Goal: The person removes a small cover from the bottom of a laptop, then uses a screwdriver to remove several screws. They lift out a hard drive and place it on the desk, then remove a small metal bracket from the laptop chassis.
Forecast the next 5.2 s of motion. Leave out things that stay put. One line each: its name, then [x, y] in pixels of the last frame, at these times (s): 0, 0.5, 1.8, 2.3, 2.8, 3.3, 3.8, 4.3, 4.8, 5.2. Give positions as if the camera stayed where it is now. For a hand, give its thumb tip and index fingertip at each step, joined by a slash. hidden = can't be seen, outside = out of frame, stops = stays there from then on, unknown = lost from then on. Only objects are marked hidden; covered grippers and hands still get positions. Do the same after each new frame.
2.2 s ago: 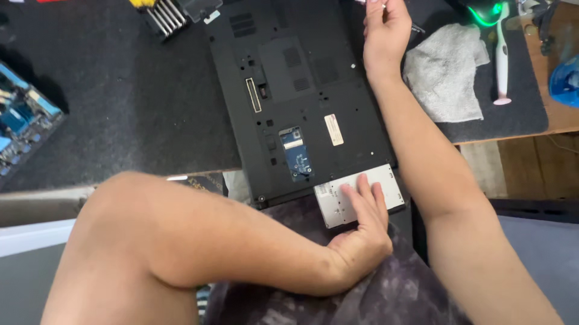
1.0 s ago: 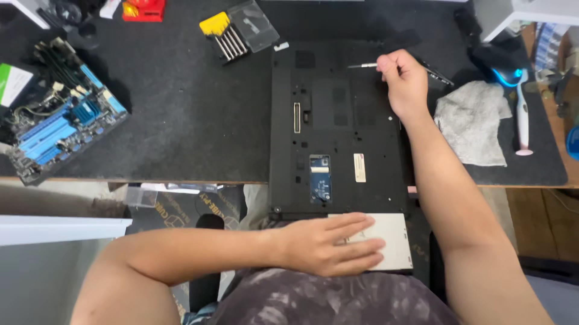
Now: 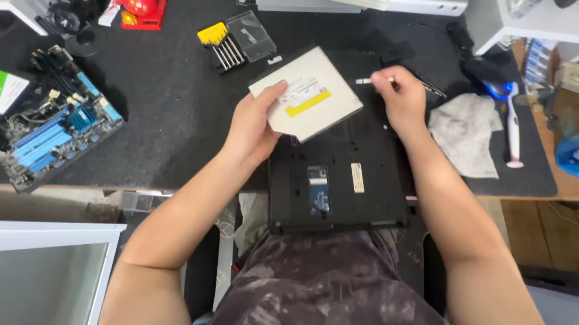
silver optical drive with yellow label: [306, 96] [308, 121] [308, 107] [308, 107] [282, 78] [215, 111] [211, 103] stops
small precision screwdriver: [376, 81] [360, 103] [377, 97] [373, 96] [396, 99] [401, 91] [394, 93] [410, 82] [399, 90] [396, 90]
left hand: [287, 83]/[290, 83] [304, 107]/[288, 80] [254, 72]/[237, 13] [294, 147]/[315, 61] [269, 123]/[274, 51] [220, 155]/[189, 93] [226, 140]/[209, 104] [245, 77]/[246, 71] [236, 40]/[238, 42] [236, 41]/[237, 44]
right hand: [372, 77]/[376, 81] [359, 100]/[359, 94] [355, 79]/[354, 73] [375, 103]/[375, 92] [400, 103]/[401, 103] [404, 97]/[398, 89] [398, 91]/[394, 85] [413, 78]/[412, 81] [402, 92]/[403, 91] [399, 94]/[399, 91]

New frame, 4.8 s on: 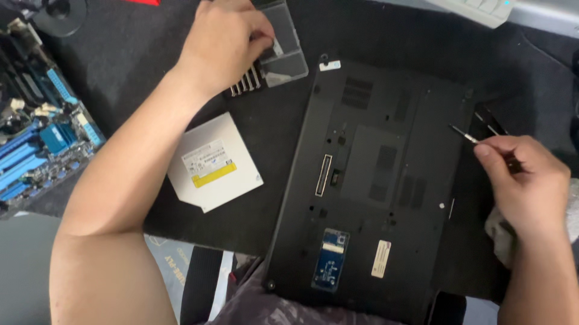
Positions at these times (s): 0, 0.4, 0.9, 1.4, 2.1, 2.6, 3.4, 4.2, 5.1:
small precision screwdriver: [479, 144] [475, 142] [475, 146] [463, 162] [432, 171] [423, 179] [421, 189] [417, 185] [443, 165]
left hand: [267, 36]/[268, 39] [267, 36]/[268, 41] [276, 36]/[272, 45] [382, 134]/[385, 135] [389, 146]/[389, 146] [387, 147]/[389, 145] [397, 166]/[399, 162] [395, 173]/[393, 168] unknown
right hand: [483, 147]/[485, 147] [477, 150]/[479, 146] [475, 150]/[480, 147] [465, 166]/[463, 162] [431, 165]/[433, 174] [422, 172]/[426, 178] [414, 181]/[401, 163] [408, 187]/[401, 165] [430, 157]/[422, 136]

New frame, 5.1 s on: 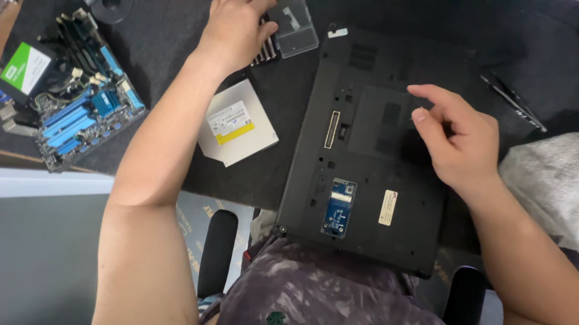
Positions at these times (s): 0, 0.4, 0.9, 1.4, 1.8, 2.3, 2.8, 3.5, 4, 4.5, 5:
small precision screwdriver: [434, 117] [434, 114] [434, 116] [423, 124] [408, 129] [409, 130] [410, 130] [408, 133] [401, 132] [394, 139] [391, 139]
small metal bracket: [291, 18] [294, 20] [329, 10] [392, 105] [403, 102] [419, 104] [417, 105] [397, 111] [386, 120] [382, 126] [379, 135]
right hand: [422, 111]/[413, 92] [419, 111]/[411, 91] [420, 113]/[411, 91] [415, 127]/[408, 104] [400, 131]/[389, 111] [404, 131]/[394, 111] [402, 131]/[397, 113] [402, 133]/[399, 103] [398, 138]/[391, 112] [393, 141]/[383, 118] [388, 142]/[380, 122]

